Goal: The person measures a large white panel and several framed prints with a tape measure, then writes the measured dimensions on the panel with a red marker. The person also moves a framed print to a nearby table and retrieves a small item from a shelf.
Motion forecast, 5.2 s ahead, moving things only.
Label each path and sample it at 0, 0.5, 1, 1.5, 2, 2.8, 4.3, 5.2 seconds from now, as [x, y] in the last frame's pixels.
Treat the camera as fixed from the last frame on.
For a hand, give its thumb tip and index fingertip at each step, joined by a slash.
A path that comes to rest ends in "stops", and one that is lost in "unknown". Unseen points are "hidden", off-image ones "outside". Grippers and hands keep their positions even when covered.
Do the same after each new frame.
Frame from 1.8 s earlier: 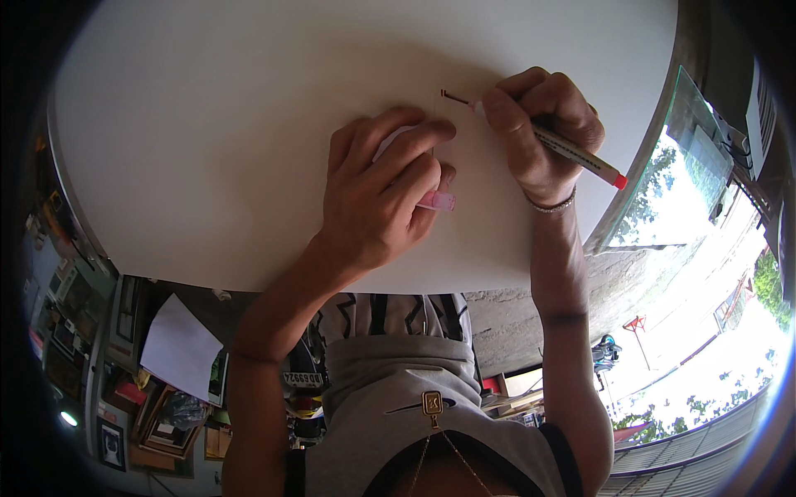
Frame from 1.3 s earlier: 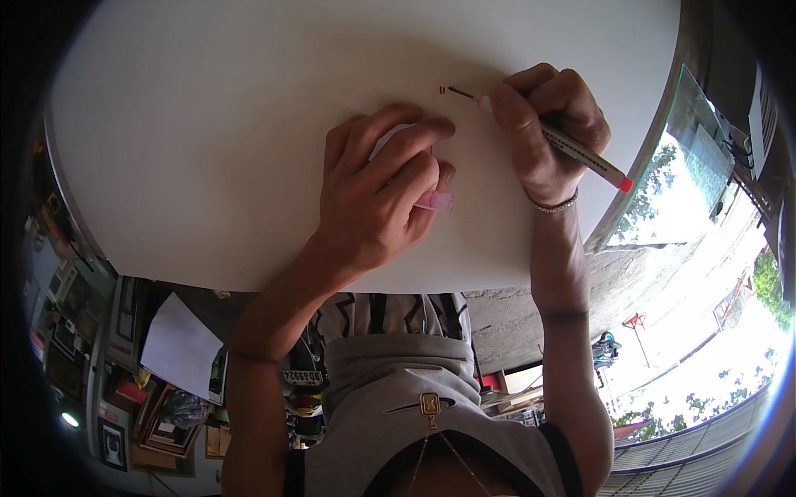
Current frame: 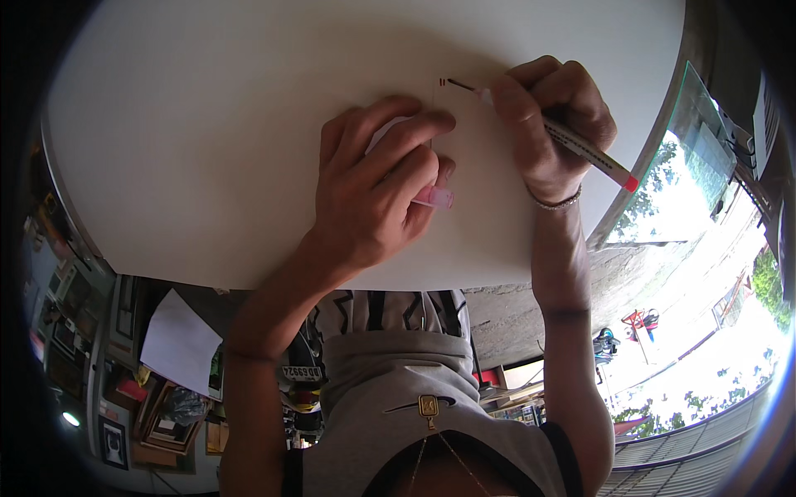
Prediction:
red-ended marker pen: [563, 138] [563, 139] [565, 135] [566, 136] [567, 139] [574, 141] [444, 301] [530, 431]
translucent pink marker cap: [434, 198] [434, 197] [435, 197] [435, 198] [435, 198] [433, 198] hidden [405, 479]
yellow and black tape measure: hidden hidden hidden hidden hidden hidden [66, 185] [471, 452]
left hand: [438, 163]/[409, 192] [439, 161]/[406, 197] [440, 161]/[408, 194] [441, 162]/[409, 194] [439, 160]/[408, 194] [439, 160]/[406, 196] [81, 190]/[57, 193] [489, 445]/[430, 472]
right hand: [497, 79]/[531, 111] [495, 80]/[530, 113] [503, 80]/[537, 111] [504, 82]/[538, 113] [501, 84]/[536, 118] [513, 82]/[543, 117] [450, 286]/[403, 233] [475, 468]/[507, 426]

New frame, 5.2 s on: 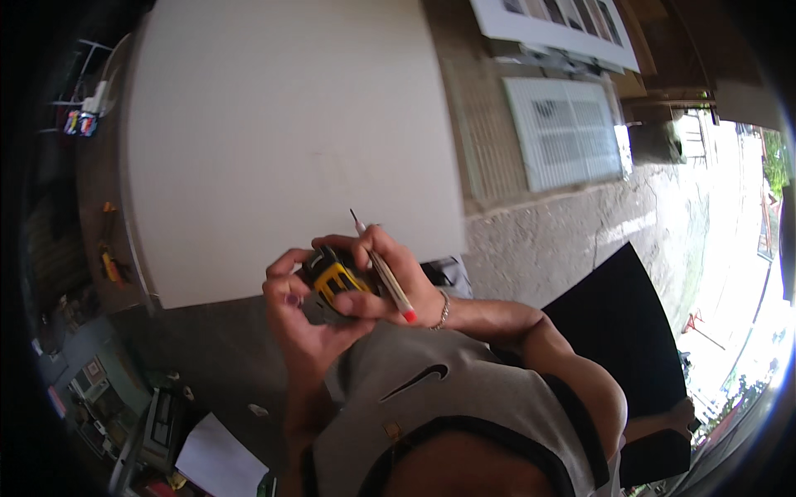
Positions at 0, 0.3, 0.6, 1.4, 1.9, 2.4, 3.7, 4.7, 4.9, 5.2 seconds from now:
red-ended marker pen: [384, 273] [556, 263] [608, 208] [631, 159] [628, 159] [627, 159] [628, 158] [651, 186] [625, 191] [520, 240]
translucent pink marker cap: [291, 298] [502, 261] hidden hidden hidden hidden hidden hidden hidden [417, 280]
yellow and black tape measure: [333, 280] [540, 263] [612, 207] [641, 166] [640, 165] [637, 164] [641, 165] [662, 191] [630, 195] [500, 233]
left hand: [380, 320]/[303, 287] [530, 275]/[505, 266] [503, 219]/[488, 220] [416, 193]/[409, 194] [418, 196]/[409, 198] [409, 198]/[401, 200] [434, 201]/[432, 204] [469, 218]/[471, 216] [493, 231]/[495, 236] [442, 269]/[434, 269]
right hand: [343, 302]/[360, 266] [539, 272]/[547, 254] [595, 211]/[602, 199] [622, 166]/[627, 155] [622, 165]/[629, 157] [620, 167]/[624, 156] [622, 168]/[625, 157] [636, 185]/[648, 181] [604, 193]/[620, 182] [477, 249]/[499, 218]

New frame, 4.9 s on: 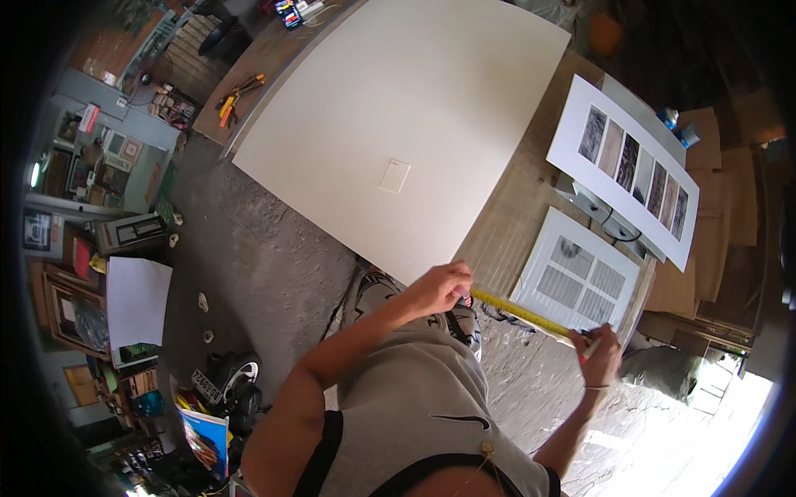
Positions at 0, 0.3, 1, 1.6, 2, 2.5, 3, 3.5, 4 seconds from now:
red-ended marker pen: [592, 347] [466, 291] [439, 178] [434, 186] [430, 187] stops
translucent pink marker cap: hidden [387, 263] [317, 127] [393, 175] stops
yellow and black tape measure: [587, 340] [457, 272] [320, 138] stops
left hand: [460, 288]/[458, 288] [406, 269]/[402, 266] [330, 142]/[321, 127] [395, 192]/[390, 168] stops
right hand: [572, 336]/[593, 337] [435, 274]/[464, 267] [435, 159]/[429, 165] [421, 172]/[426, 179] stops

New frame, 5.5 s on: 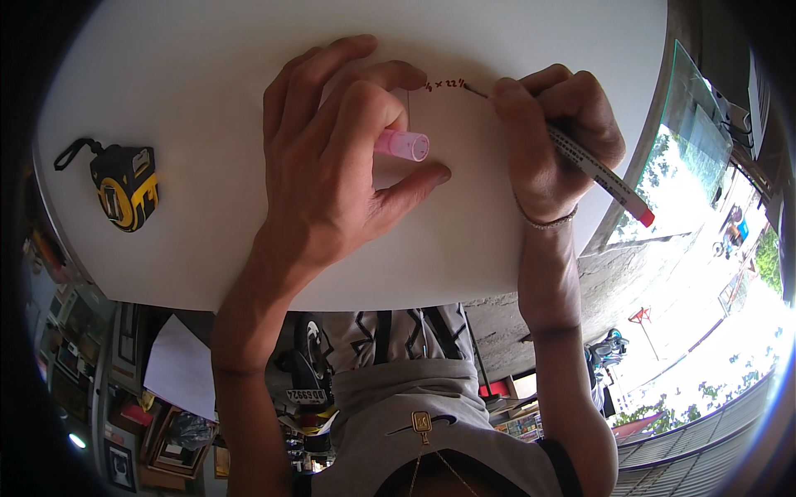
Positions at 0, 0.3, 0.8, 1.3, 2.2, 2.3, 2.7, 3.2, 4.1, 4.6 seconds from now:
red-ended marker pen: [571, 150] [573, 150] [591, 152] [611, 292] outside outside outside outside [97, 239] [195, 260]
translucent pink marker cap: hidden hidden [418, 145] [441, 302] outside outside outside hidden hidden hidden
right hand: [504, 84]/[541, 125] [506, 82]/[541, 122] [532, 93]/[557, 124] [636, 251]/[588, 267] unknown

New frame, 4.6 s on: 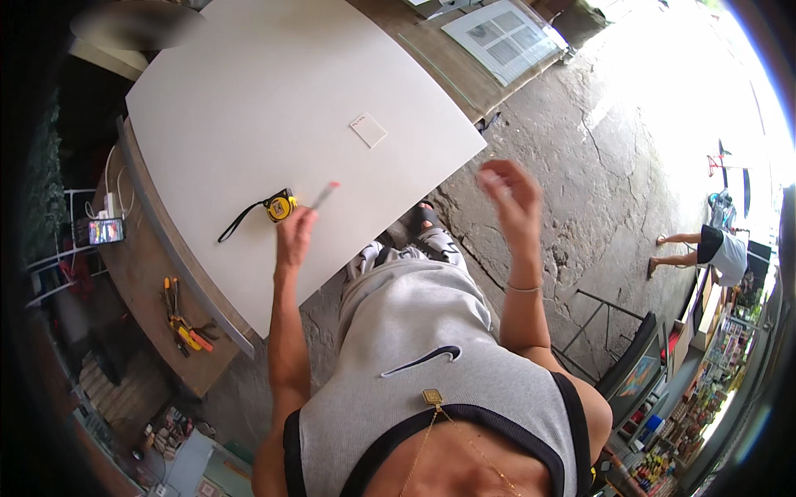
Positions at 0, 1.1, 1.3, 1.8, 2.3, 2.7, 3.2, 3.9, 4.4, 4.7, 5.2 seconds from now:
red-ended marker pen: [318, 201] [512, 218] [432, 133] [346, 134] [457, 114] [524, 118] [512, 68] [492, 78] [492, 82] [487, 106] [368, 118]
translucent pink marker cap: hidden hidden hidden hidden hidden hidden [507, 58] [480, 66] [480, 74] [482, 95] [368, 99]
yellow and black tape measure: [281, 206] [281, 206] [281, 206] [281, 206] [281, 206] [281, 206] [281, 206] [281, 206] [279, 206] [270, 219] [416, 153]
left hand: [312, 211]/[313, 222] [544, 191]/[543, 188] [451, 128]/[451, 122] [374, 121]/[361, 114] [492, 101]/[489, 104] [545, 102]/[537, 106] [483, 113]/[472, 116] [445, 126]/[434, 128] [294, 219]/[269, 214] [274, 226]/[251, 223] [381, 184]/[382, 175]
right hand: [479, 179]/[481, 170] [545, 208]/[544, 198] [552, 131]/[551, 112] [558, 71]/[553, 64] [543, 79]/[532, 72] [552, 95]/[542, 85] [527, 65]/[532, 67] [505, 81]/[503, 84] [504, 84]/[505, 83] [500, 105]/[509, 105] [403, 102]/[396, 99]

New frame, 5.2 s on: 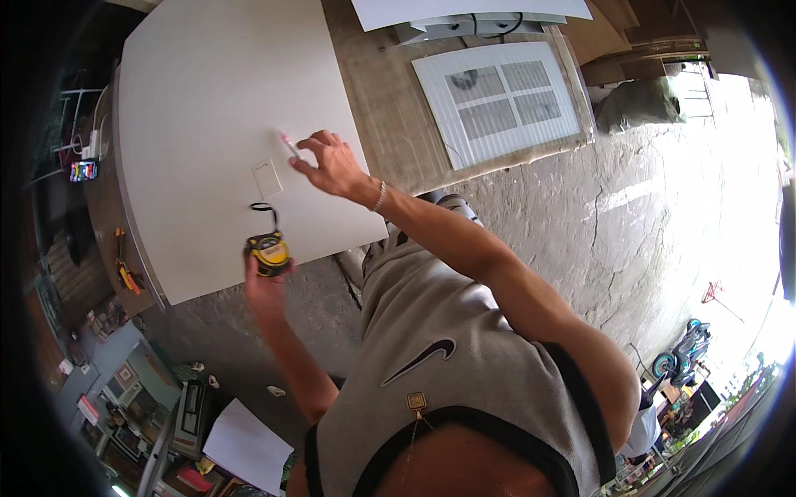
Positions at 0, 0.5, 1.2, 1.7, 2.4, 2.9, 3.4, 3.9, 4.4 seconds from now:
red-ended marker pen: [294, 150] [273, 167] stops
translucent pink marker cap: [285, 139] [267, 150] stops
yellow and black tape measure: [267, 253] [469, 207] [519, 174] [571, 158] [552, 42] [533, 25] [526, 28] [540, 45] [585, 104]
white-matted print with seven pictures: [466, 9] [466, 9] [466, 9] [466, 9] outside outside outside outside outside
left hand: [247, 257]/[259, 241] [439, 202]/[432, 207] [422, 71]/[408, 68] [345, 90]/[324, 91] [359, 29]/[357, 30] [364, 24]/[363, 25] [365, 19]/[369, 21] outside/[359, 2] [334, 17]/[345, 11]
right hand: [296, 170]/[303, 153] [446, 226]/[442, 191] [494, 197]/[491, 197] [564, 156]/[558, 160] [550, 37]/[542, 40] [535, 22]/[526, 24] [529, 23]/[520, 24] [544, 40]/[534, 40] [588, 102]/[578, 99]

